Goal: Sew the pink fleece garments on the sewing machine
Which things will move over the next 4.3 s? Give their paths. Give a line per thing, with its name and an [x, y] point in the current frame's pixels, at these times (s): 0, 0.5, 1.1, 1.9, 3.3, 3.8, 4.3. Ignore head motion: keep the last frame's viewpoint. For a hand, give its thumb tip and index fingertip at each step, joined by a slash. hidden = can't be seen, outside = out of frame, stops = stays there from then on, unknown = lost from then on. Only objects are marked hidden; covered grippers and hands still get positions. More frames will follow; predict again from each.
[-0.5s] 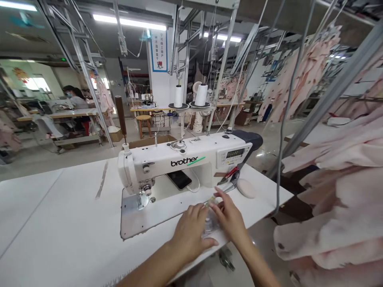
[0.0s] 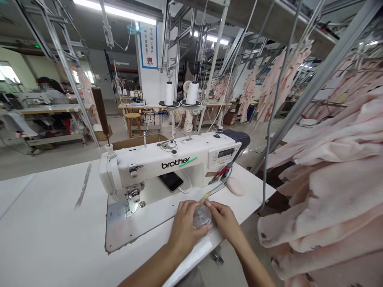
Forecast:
red-handled thread snips: [220, 173] [220, 173] [220, 173] [223, 171] [228, 199] [213, 192] [209, 193]
left hand: [207, 228]/[203, 207] [211, 229]/[207, 206] [211, 231]/[208, 208] [205, 210]/[205, 199] [204, 191]/[204, 197] [204, 189]/[205, 196] [205, 188]/[206, 195]
right hand: [206, 202]/[203, 211] [207, 192]/[205, 196] [210, 187]/[210, 191] [224, 169]/[229, 165] [235, 202]/[230, 202] [215, 194]/[221, 194] [211, 195]/[216, 196]

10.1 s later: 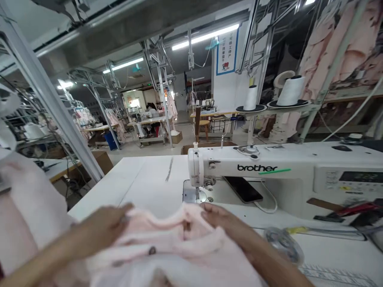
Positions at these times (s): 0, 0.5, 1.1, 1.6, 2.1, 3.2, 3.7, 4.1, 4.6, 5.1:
pink fleece garment: [174, 251] [175, 256] [186, 269] [182, 270] [185, 271] [191, 242] [194, 245] [193, 252] [194, 251] [192, 247]
left hand: [131, 225]/[136, 216] [200, 227]/[202, 230] [198, 243]/[203, 243] [193, 240]/[202, 246] [194, 217]/[195, 211] [195, 195]/[197, 197] [193, 194]/[196, 195] [194, 192]/[196, 195] [193, 190]/[195, 193] [192, 189]/[195, 191]
right hand: [199, 209]/[198, 213] [218, 240]/[223, 259] [210, 239]/[209, 246] [195, 242]/[198, 246] [201, 226]/[200, 232] [206, 198]/[206, 201] [207, 196]/[206, 201] [208, 197]/[208, 201] [207, 194]/[207, 197] [206, 193]/[207, 197]

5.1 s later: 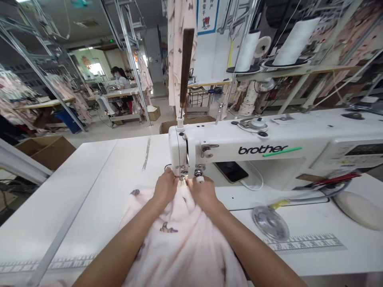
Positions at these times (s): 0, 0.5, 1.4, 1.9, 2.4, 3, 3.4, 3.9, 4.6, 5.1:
pink fleece garment: [178, 243] [179, 233] [174, 214] [164, 239] outside outside outside outside stops
left hand: [174, 177]/[177, 178] [174, 178]/[178, 177] [177, 185]/[180, 184] unknown

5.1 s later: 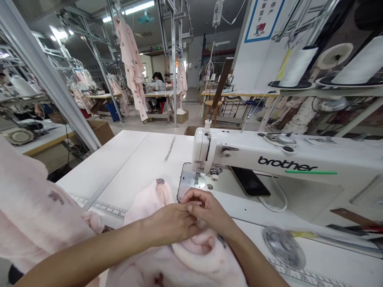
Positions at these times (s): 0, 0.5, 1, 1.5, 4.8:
left hand: [190, 223]/[191, 227] [188, 218]/[187, 222] [187, 215]/[185, 224] [189, 221]/[189, 223] outside
right hand: [189, 209]/[185, 206] [191, 202]/[186, 198] [194, 206]/[188, 204] [190, 199]/[184, 194] unknown

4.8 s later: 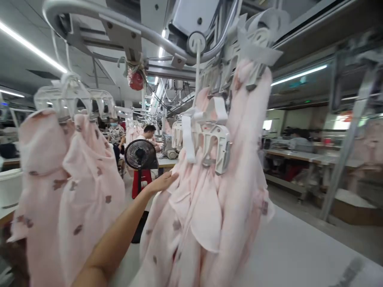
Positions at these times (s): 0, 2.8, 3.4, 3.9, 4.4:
pink fleece garment: [171, 231] outside outside outside outside
left hand: [176, 168]/[173, 169] [267, 263]/[271, 255] unknown

